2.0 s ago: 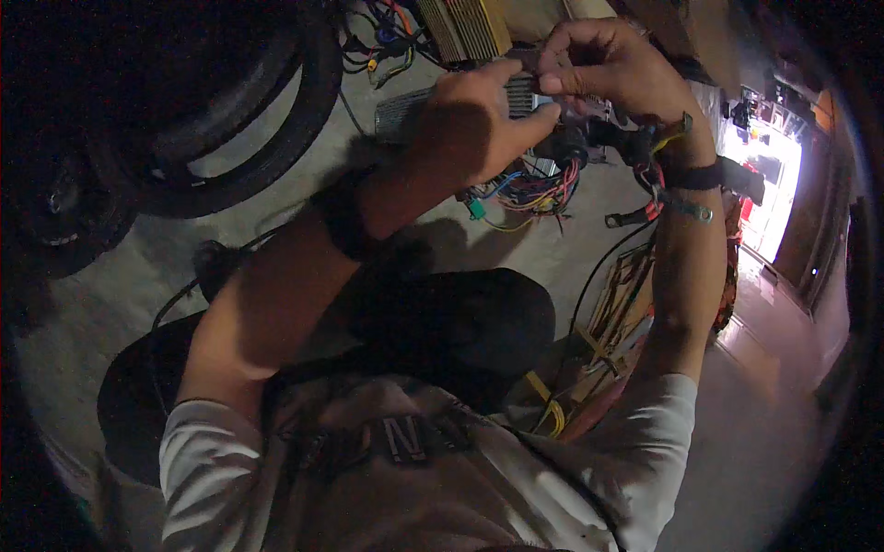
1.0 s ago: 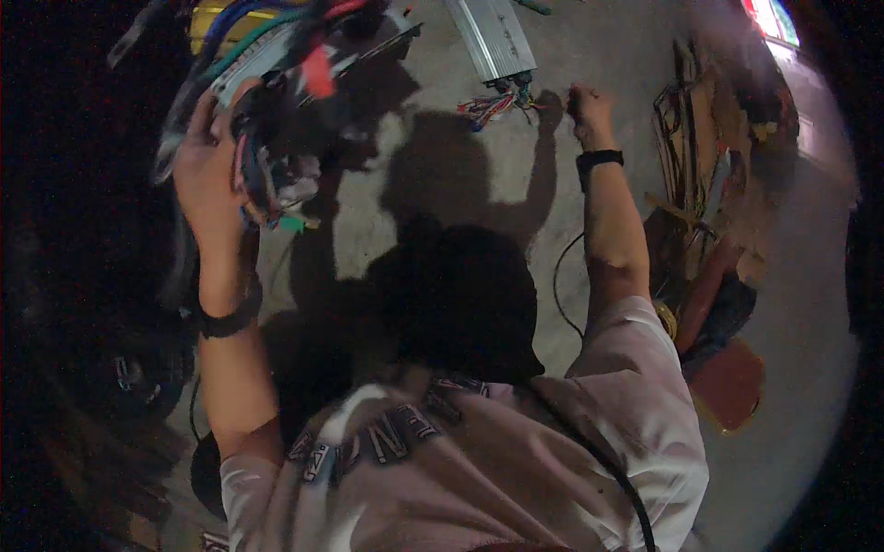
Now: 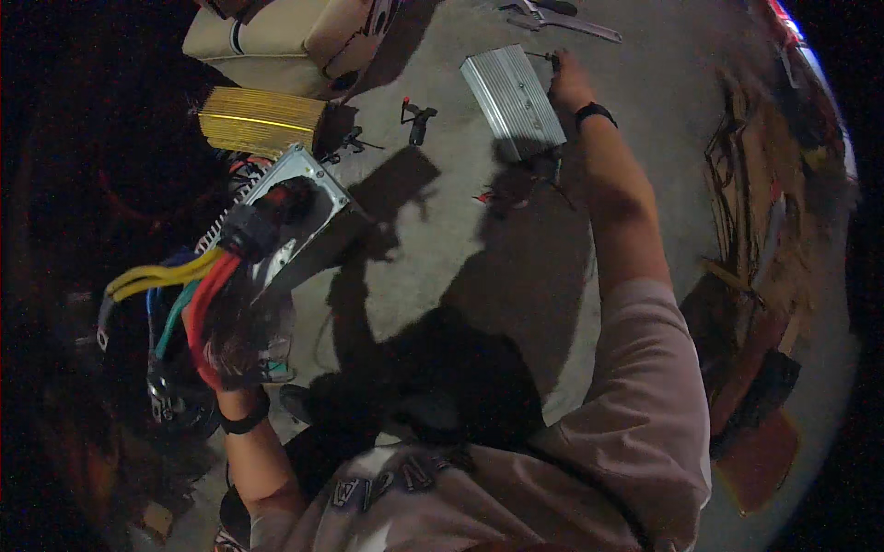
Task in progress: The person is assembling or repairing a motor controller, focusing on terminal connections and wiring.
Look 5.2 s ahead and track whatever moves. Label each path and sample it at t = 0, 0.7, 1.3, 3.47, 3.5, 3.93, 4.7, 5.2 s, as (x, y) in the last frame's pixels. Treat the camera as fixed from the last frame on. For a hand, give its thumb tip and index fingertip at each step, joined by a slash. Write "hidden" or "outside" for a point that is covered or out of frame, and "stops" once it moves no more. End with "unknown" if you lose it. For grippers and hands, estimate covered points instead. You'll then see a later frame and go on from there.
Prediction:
silver finned motor controller with thick colored cables: (274, 224) (276, 228) (293, 222) (284, 244) stops
green-handled screwdriver: (550, 57) (552, 77) (583, 91) (172, 270) (169, 276) (173, 275) (179, 244) (180, 240)
left hand: (231, 305)/(222, 265) (207, 351)/(230, 292) (233, 286)/(226, 256) (278, 253)/(257, 210) (277, 253)/(257, 210) (281, 252)/(261, 211) stops
right hand: (557, 76)/(553, 52) (562, 79)/(560, 74) (579, 96)/(588, 91) (115, 275)/(113, 224) (116, 284)/(111, 232) (119, 290)/(117, 228) (119, 253)/(111, 186) (120, 252)/(116, 179)

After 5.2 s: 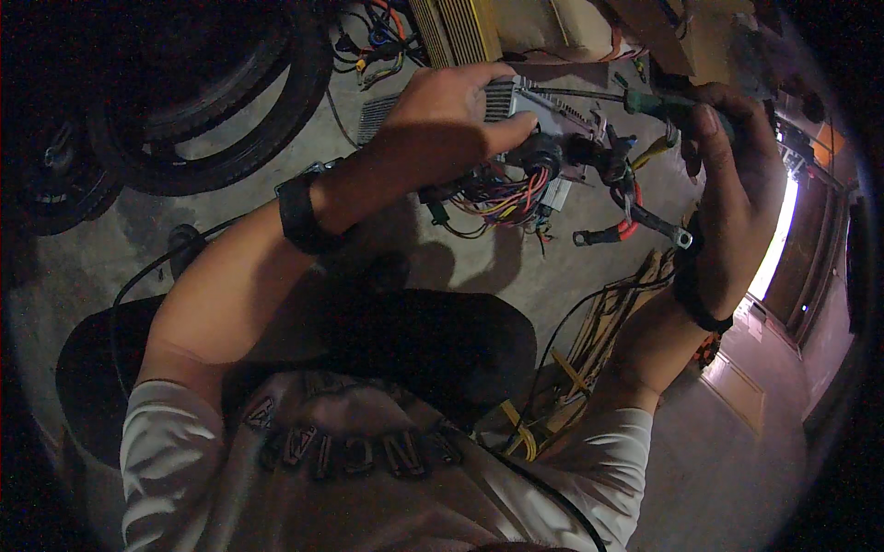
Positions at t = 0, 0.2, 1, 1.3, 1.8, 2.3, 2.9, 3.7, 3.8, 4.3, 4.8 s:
green-handled screwdriver: (642, 102) (638, 99) (634, 92) (632, 90) (622, 89) (628, 83) (634, 62) (628, 75) (633, 79) (632, 78) (621, 82)
left hand: (529, 128)/(506, 83) (530, 124)/(509, 77) (522, 119)/(503, 68) (531, 117)/(510, 64) (529, 123)/(507, 70) (532, 124)/(514, 72) (532, 127)/(512, 73) (527, 124)/(508, 74) (533, 124)/(516, 76) (534, 125)/(517, 73) (527, 117)/(506, 67)
right hand: (696, 109)/(700, 89) (694, 105)/(695, 91) (689, 101)/(698, 82) (693, 98)/(693, 84) (696, 123)/(696, 71) (709, 112)/(710, 54) (711, 59)/(702, 21) (714, 70)/(719, 40) (705, 81)/(708, 39) (718, 92)/(711, 58) (689, 103)/(683, 77)

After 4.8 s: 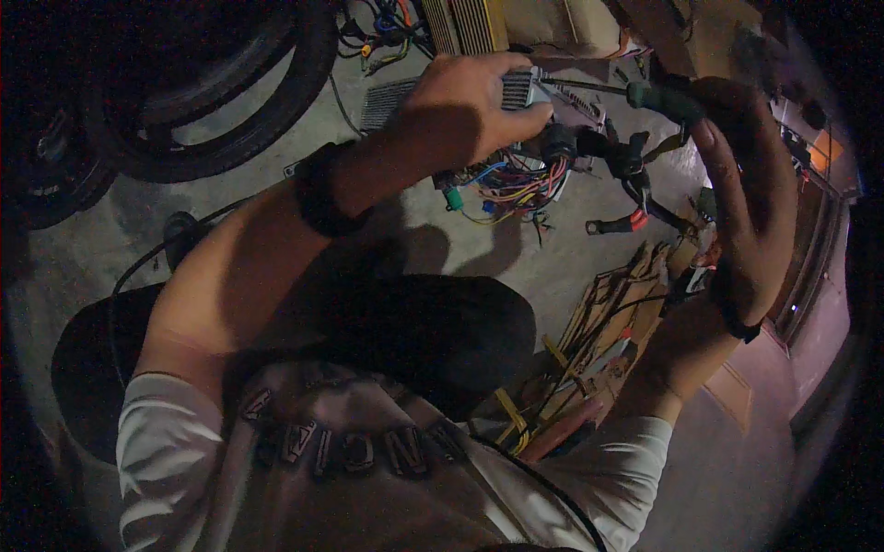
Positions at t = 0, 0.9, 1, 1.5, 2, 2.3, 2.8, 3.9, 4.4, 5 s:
silver finned motor controller with thick colored cables: (526, 112) (522, 119) (512, 116) (514, 124) (507, 127) (513, 129) (510, 131) (514, 143) (505, 143) (496, 137)
green-handled screwdriver: (644, 95) (637, 98) (629, 92) (635, 101) (628, 88) (650, 114) (648, 104) (658, 131) (645, 148) (617, 125)
left hand: (544, 116)/(524, 64) (537, 127)/(519, 78) (528, 125)/(511, 72) (527, 139)/(512, 75) (529, 140)/(507, 94) (532, 142)/(511, 99) (535, 147)/(510, 95) (540, 155)/(529, 105) (524, 168)/(513, 101) (505, 147)/(495, 94)
right hand: (707, 124)/(702, 96) (692, 116)/(692, 79) (690, 106)/(694, 77) (685, 143)/(661, 83) (674, 82)/(663, 63) (728, 167)/(727, 84) (705, 140)/(700, 73) (705, 140)/(697, 94) (704, 188)/(674, 141) (648, 130)/(623, 88)

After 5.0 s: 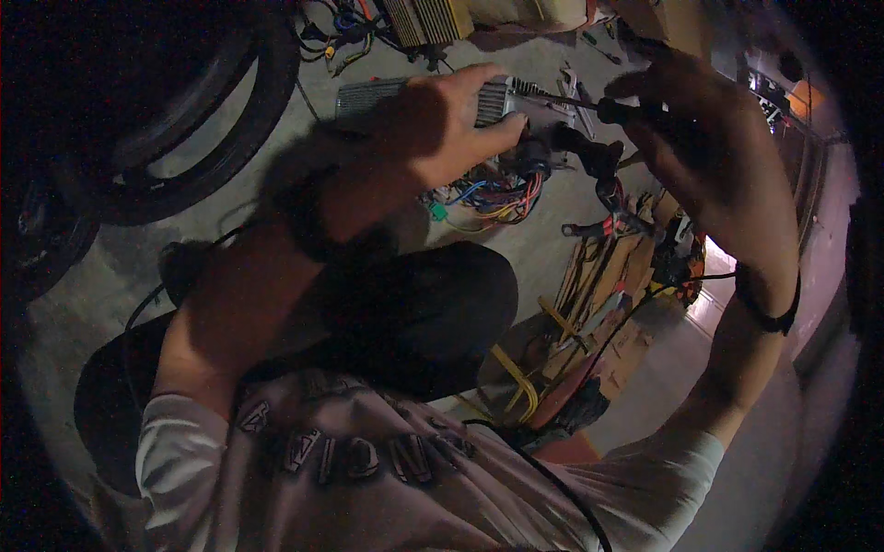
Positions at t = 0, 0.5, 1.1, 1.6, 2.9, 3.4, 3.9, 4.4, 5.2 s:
silver finned motor controller with thick colored cables: (499, 116) (498, 113) (495, 139) (493, 121) (491, 109) (495, 106) (502, 110) (499, 112) (500, 120)
green-handled screwdriver: (616, 112) (610, 106) (628, 143) (622, 140) (617, 131) (621, 132) (628, 132) stops
left hand: (508, 125)/(494, 77) (511, 131)/(517, 74) (486, 156)/(470, 90) (482, 145)/(472, 77) (485, 131)/(469, 61) (493, 128)/(474, 54) (496, 135)/(478, 70) (492, 131)/(480, 66) (496, 145)/(480, 76)
right hand: (640, 115)/(620, 82) (650, 111)/(643, 83) (649, 153)/(645, 143) (647, 153)/(646, 139) (643, 144)/(639, 132) (645, 158)/(645, 137) (655, 156)/(658, 132) (667, 151)/(667, 119) (674, 154)/(683, 114)

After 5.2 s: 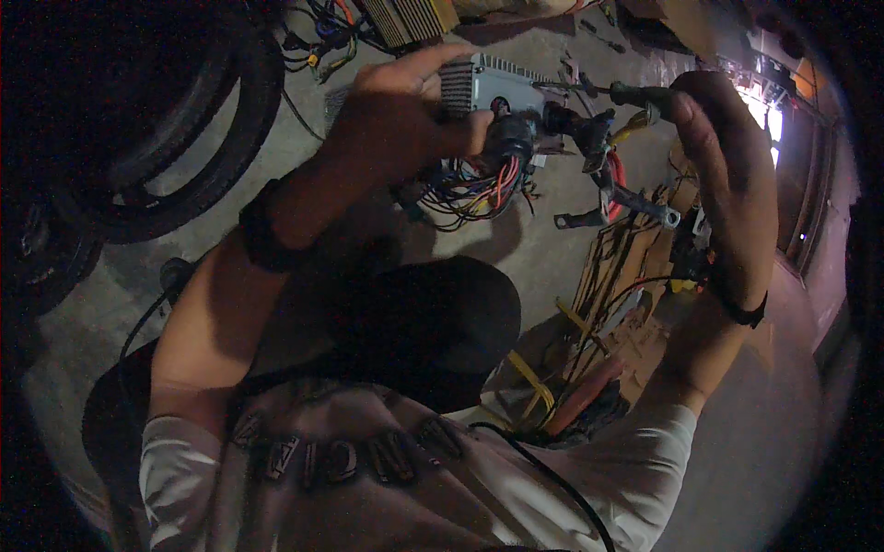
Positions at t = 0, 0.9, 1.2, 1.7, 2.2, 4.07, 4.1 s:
silver finned motor controller with thick colored cables: (489, 99) (486, 105) (485, 108) (487, 121) (494, 134) (488, 144) (486, 143)
green-handled screwdriver: (627, 94) (627, 99) (621, 106) (619, 124) (629, 146) (610, 157) (610, 155)
left hand: (486, 125)/(465, 56) (469, 126)/(463, 64) (472, 135)/(458, 65) (477, 145)/(466, 79) (480, 167)/(471, 91) (461, 168)/(457, 100) (458, 168)/(455, 101)
right hand: (679, 118)/(682, 76) (673, 118)/(669, 91) (669, 135)/(669, 90) (664, 154)/(660, 116) (670, 175)/(678, 137) (647, 188)/(651, 159) (645, 186)/(650, 157)

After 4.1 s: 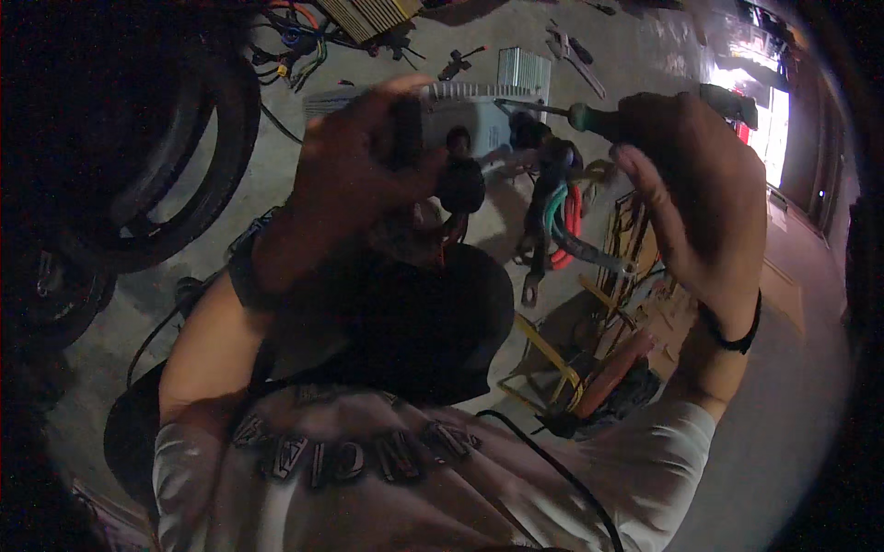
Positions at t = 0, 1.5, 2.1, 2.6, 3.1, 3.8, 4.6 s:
silver finned motor controller with thick colored cables: (461, 127) (451, 137) (432, 138) (388, 153) (302, 137) (330, 139) (335, 150)
green-handled screwdriver: (591, 120) (575, 129) (579, 112) (471, 91) (374, 86) (462, 113) (448, 141)
left hand: (436, 157)/(421, 87) (429, 154)/(425, 97) (387, 149)/(380, 97) (325, 162)/(321, 120) (189, 168)/(185, 160) (273, 165)/(290, 134) (290, 172)/(304, 142)
right hand: (639, 152)/(640, 117) (619, 160)/(625, 119) (617, 145)/(618, 122) (495, 122)/(474, 104) (394, 110)/(389, 89) (498, 124)/(497, 115) (474, 141)/(482, 123)

